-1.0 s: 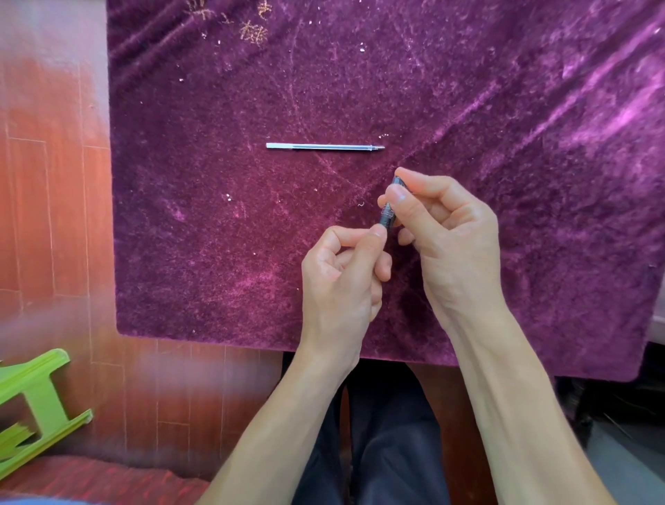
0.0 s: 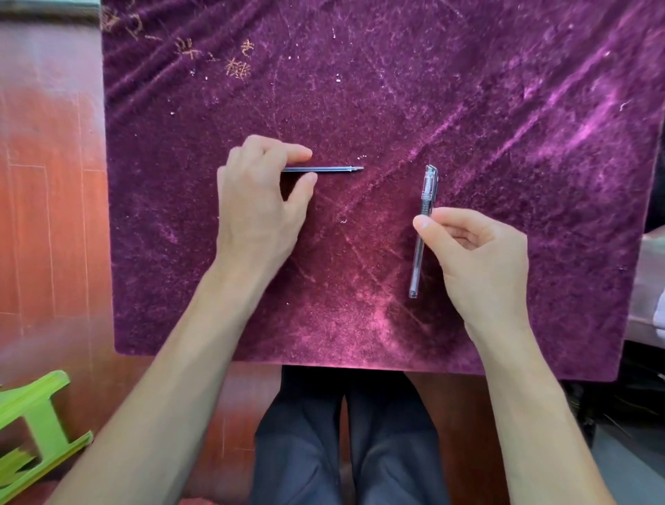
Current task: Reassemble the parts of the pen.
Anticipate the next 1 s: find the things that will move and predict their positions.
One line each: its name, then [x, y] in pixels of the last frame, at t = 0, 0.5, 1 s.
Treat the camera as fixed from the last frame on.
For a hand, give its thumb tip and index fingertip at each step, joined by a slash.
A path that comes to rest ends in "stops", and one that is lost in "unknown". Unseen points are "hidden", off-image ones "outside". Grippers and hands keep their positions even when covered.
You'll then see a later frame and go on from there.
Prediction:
thin pen ink refill: [303, 169] [317, 179] [337, 240]
left hand: [309, 176]/[306, 157] [315, 176]/[317, 176] [343, 231]/[332, 222]

